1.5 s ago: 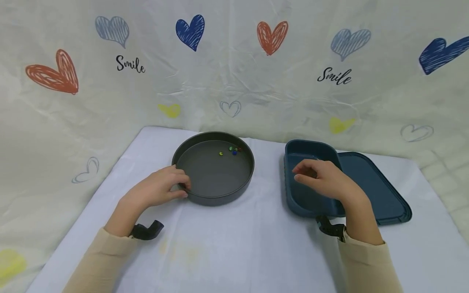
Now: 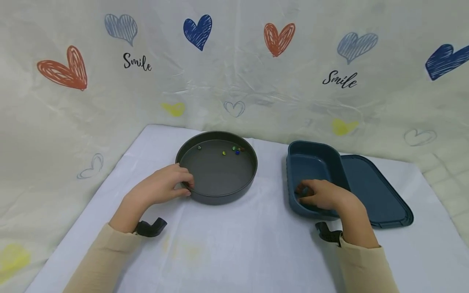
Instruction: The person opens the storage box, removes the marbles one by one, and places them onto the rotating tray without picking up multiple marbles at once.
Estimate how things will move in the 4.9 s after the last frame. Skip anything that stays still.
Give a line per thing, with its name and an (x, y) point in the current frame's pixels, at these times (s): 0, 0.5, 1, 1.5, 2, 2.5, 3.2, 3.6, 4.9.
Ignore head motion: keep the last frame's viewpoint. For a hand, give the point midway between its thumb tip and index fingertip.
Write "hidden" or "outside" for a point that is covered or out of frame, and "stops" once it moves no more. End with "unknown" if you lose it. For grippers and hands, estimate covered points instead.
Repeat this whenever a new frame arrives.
right hand: (303, 200) (306, 204) (310, 204) (310, 204) (309, 204) (307, 202) (305, 190) (304, 185) (267, 166)

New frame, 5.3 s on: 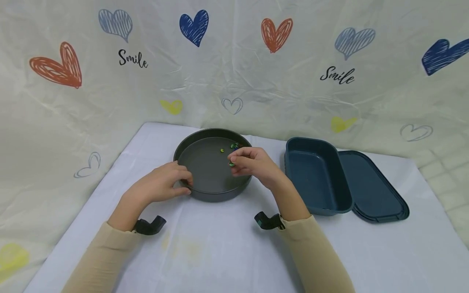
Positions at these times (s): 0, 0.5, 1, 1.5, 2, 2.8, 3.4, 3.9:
green glass marble: (232, 164) (216, 178) (214, 190) hidden hidden (236, 143) stops
right hand: (237, 161) (219, 175) (220, 188) (220, 182) (237, 173) (292, 170) (309, 176) (307, 190)

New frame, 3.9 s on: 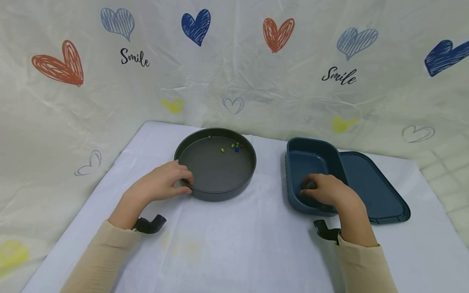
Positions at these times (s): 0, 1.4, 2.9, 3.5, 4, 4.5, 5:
yellow glass marble: hidden hidden hidden hidden hidden (268, 172) (245, 169)
right hand: (307, 190) (310, 202) (302, 189) (304, 178) (294, 172) (277, 173) (251, 168)

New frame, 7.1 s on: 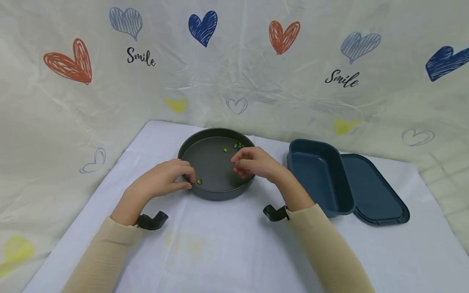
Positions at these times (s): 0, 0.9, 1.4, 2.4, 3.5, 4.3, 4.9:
right hand: (241, 165) (309, 169) (305, 173) (304, 196) (316, 204) (307, 197) (307, 190)

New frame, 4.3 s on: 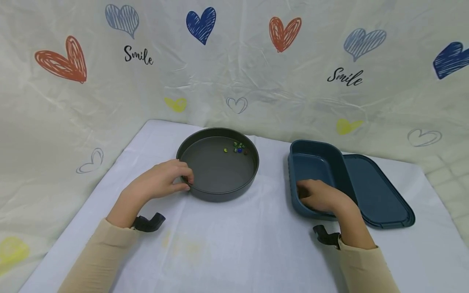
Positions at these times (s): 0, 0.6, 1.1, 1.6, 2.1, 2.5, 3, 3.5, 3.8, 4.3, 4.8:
dark glass marble: hidden hidden hidden hidden (280, 174) (258, 172) (234, 169) (224, 164) (221, 171) (219, 181) (218, 185)
right hand: (308, 200) (308, 192) (308, 178) (299, 173) (286, 175) (265, 172) (241, 170) (230, 163) (227, 171) (224, 181) (224, 185)

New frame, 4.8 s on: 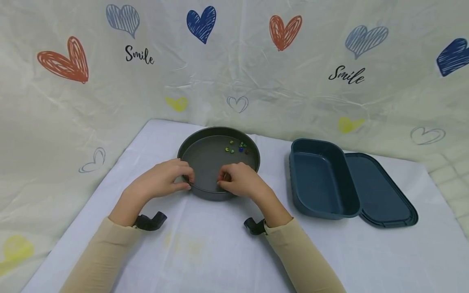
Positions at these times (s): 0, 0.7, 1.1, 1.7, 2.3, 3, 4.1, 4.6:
dark glass marble: (218, 184) (202, 188) (202, 188) hidden hidden hidden hidden hidden
right hand: (225, 184) (224, 181) (258, 174) (302, 180) (306, 199) (309, 201) (317, 197) (324, 191)

